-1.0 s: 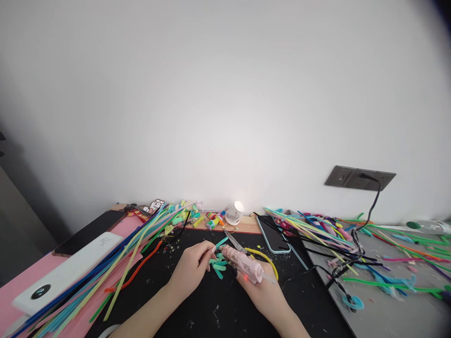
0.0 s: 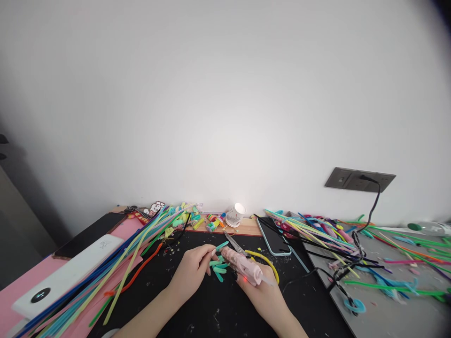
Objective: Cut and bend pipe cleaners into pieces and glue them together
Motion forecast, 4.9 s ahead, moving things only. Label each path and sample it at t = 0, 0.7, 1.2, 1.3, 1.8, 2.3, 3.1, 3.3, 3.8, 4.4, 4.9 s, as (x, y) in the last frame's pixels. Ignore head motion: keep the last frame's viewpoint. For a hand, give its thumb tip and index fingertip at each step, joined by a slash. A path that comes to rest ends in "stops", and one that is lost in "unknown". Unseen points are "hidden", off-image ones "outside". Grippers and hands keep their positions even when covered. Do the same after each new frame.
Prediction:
right hand: (242, 274)/(236, 274) (242, 275)/(232, 265) (243, 271)/(231, 256) (243, 271)/(231, 252) (242, 273)/(233, 261) (242, 274)/(230, 260) (240, 274)/(229, 253) (241, 274)/(229, 253) (241, 272)/(232, 256) (240, 271)/(231, 260) (241, 273)/(230, 254)

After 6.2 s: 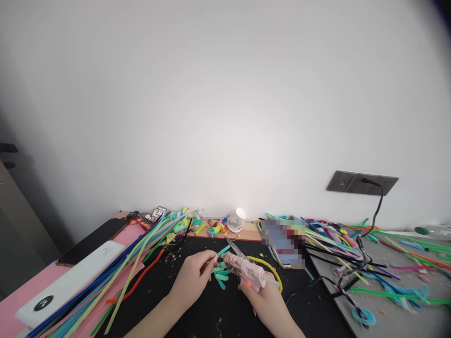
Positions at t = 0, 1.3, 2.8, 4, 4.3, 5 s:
right hand: (242, 279)/(233, 259) (243, 275)/(235, 258) (243, 277)/(234, 264) (244, 277)/(244, 285) (244, 278)/(246, 284) (243, 280)/(246, 289)

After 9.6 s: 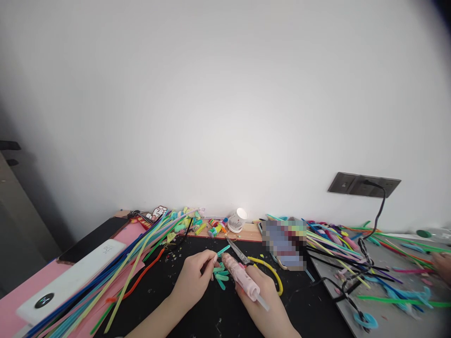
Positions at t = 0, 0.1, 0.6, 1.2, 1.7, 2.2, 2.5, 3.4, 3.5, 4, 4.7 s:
left hand: (215, 257)/(218, 267) (215, 257)/(217, 267) (213, 257)/(217, 265) (214, 257)/(217, 266) (214, 257)/(217, 267) (214, 257)/(218, 268) (214, 258)/(217, 269) (209, 253)/(213, 259) (209, 252)/(213, 258) (209, 254)/(214, 260) (210, 256)/(215, 262)
right hand: (242, 281)/(246, 288) (243, 282)/(245, 288) (244, 280)/(245, 285) (245, 276)/(247, 283) (243, 278)/(246, 287) (240, 280)/(244, 288) (240, 280)/(244, 290) (251, 280)/(249, 263) (249, 287)/(249, 261) (282, 254)/(297, 246) (291, 253)/(307, 258)

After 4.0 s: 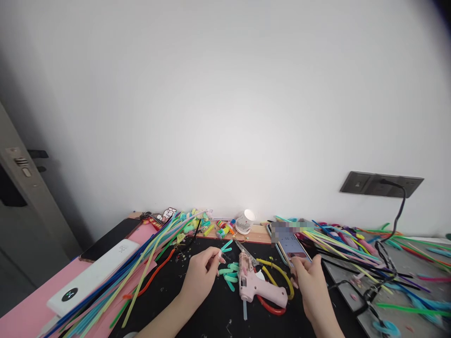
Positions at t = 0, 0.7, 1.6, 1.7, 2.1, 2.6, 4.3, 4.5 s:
pink hot glue gun: (254, 283) (254, 283) (254, 283) (254, 283) (252, 281) (267, 264) (262, 267) (263, 266)
right hand: (292, 256)/(308, 249) (301, 256)/(318, 261) (289, 261)/(291, 256) (286, 261)/(284, 255) (269, 300)/(259, 274) (266, 274)/(258, 259) (252, 280)/(250, 266) (252, 275)/(249, 257)

